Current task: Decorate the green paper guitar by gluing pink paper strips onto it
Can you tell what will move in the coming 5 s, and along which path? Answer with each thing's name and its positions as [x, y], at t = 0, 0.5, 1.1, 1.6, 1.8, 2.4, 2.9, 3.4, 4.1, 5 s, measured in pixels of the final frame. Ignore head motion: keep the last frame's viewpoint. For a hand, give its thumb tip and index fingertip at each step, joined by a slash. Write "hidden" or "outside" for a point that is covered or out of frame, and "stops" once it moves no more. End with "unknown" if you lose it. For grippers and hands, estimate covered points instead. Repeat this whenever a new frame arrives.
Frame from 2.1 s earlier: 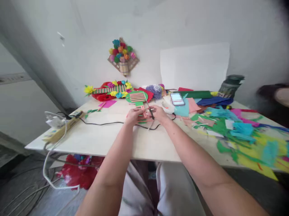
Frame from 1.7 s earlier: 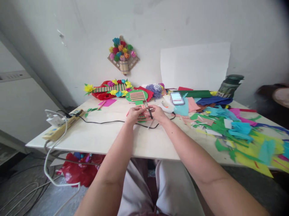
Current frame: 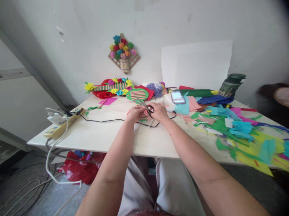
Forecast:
black-handled scissors: [146, 107] [146, 107] [154, 106] [152, 106] [152, 107] [156, 105] [154, 106] [155, 105] [157, 107] [156, 114]
pink paper strip: [143, 109] [143, 109] [143, 106] [145, 106] [145, 107] [148, 109] [149, 112] [150, 111] [148, 113] [145, 114]
left hand: [147, 108]/[145, 110] [146, 108]/[145, 109] [146, 106]/[145, 107] [149, 107]/[148, 108] [149, 107]/[147, 108] [151, 111]/[150, 111] [154, 115]/[150, 117] [154, 112]/[150, 116] [149, 115]/[149, 117] [146, 116]/[146, 117]
right hand: [148, 111]/[146, 106] [147, 111]/[146, 106] [148, 109]/[150, 105] [146, 110]/[149, 105] [146, 110]/[149, 105] [150, 108]/[152, 102] [148, 109]/[149, 104] [149, 108]/[151, 102] [156, 113]/[154, 109] [155, 122]/[151, 115]

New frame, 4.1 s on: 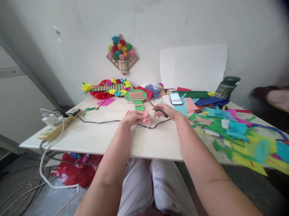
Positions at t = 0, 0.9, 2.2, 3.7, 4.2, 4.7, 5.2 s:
black-handled scissors: [156, 109] [154, 116] [155, 116] [157, 106] [158, 106] [162, 104] [164, 102]
pink paper strip: [146, 115] [144, 116] [143, 116] [134, 107] [124, 108] [123, 103] [122, 98]
left hand: [147, 117]/[147, 118] [145, 117]/[145, 119] [144, 118]/[144, 119] [136, 108]/[137, 108] [126, 109]/[125, 111] unknown
right hand: [154, 114]/[153, 110] [154, 123]/[150, 116] [153, 123]/[149, 117] [153, 109]/[157, 109] [155, 109]/[159, 105] [159, 107]/[161, 103] [161, 105]/[163, 101]

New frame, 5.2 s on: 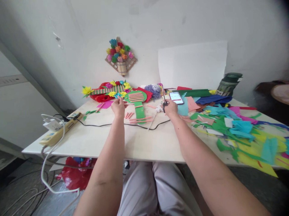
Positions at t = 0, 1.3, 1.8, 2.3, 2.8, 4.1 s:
black-handled scissors: [164, 102] [149, 100] [148, 107] [150, 107] [155, 104] [153, 109]
pink paper strip: [121, 100] [133, 105] [140, 106] [140, 105] [144, 109] [141, 107]
left hand: [122, 98]/[125, 102] [135, 102]/[136, 106] [140, 105]/[142, 105] [141, 106]/[142, 108] [145, 110]/[145, 112] [142, 108]/[142, 107]
right hand: [161, 105]/[163, 101] [148, 102]/[149, 99] [143, 110]/[145, 105] [144, 110]/[146, 104] [149, 107]/[151, 102] [149, 114]/[149, 110]

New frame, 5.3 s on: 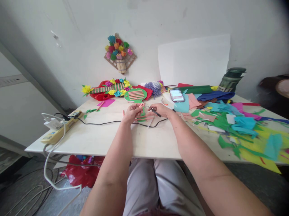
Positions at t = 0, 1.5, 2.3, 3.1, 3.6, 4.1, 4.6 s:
black-handled scissors: [152, 110] [152, 107] [151, 109] [150, 110] [150, 108] [153, 105] [156, 104]
right hand: [149, 113]/[149, 112] [147, 111]/[149, 107] [147, 114]/[148, 112] [147, 114]/[148, 113] [148, 111]/[150, 110] [148, 108]/[151, 105] [153, 110]/[156, 104]

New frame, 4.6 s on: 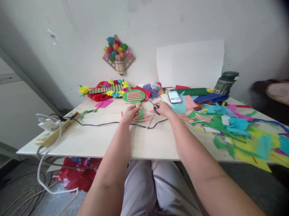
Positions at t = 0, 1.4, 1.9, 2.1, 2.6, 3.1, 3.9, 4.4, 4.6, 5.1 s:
black-handled scissors: [154, 105] [152, 110] [152, 115] stops
pink paper strip: [138, 106] [142, 107] [144, 107] [145, 107] [146, 104] [142, 103] [141, 106] [145, 110] stops
left hand: [140, 105]/[142, 106] [145, 107]/[146, 109] [147, 111]/[146, 104] [148, 111]/[147, 105] [145, 107]/[146, 105] [144, 104]/[145, 103] [143, 108]/[144, 109] [148, 111]/[148, 114] stops
right hand: [151, 111]/[154, 106] [154, 109]/[152, 107] [145, 108]/[144, 107] [145, 109]/[145, 110] [149, 101]/[149, 103] [145, 104]/[146, 105] [147, 102]/[149, 107] [145, 106]/[146, 110] stops

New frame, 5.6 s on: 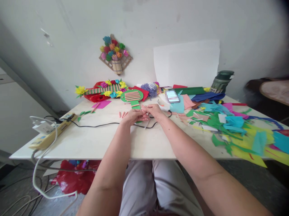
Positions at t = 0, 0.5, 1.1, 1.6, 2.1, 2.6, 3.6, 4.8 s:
black-handled scissors: [150, 115] [150, 115] [150, 115] [150, 115] [150, 115] [150, 115] [150, 111] [149, 108]
left hand: [146, 112]/[146, 114] [146, 111]/[147, 114] [146, 111]/[148, 113] [146, 110]/[146, 112] [146, 112]/[147, 113] [147, 108]/[149, 110] [141, 107]/[142, 108] [139, 110]/[139, 113]
right hand: [142, 107]/[144, 112] [144, 105]/[146, 109] [143, 105]/[145, 109] [143, 105]/[144, 108] [144, 105]/[145, 109] [146, 103]/[146, 107] [151, 115]/[151, 110] [150, 113]/[145, 109]

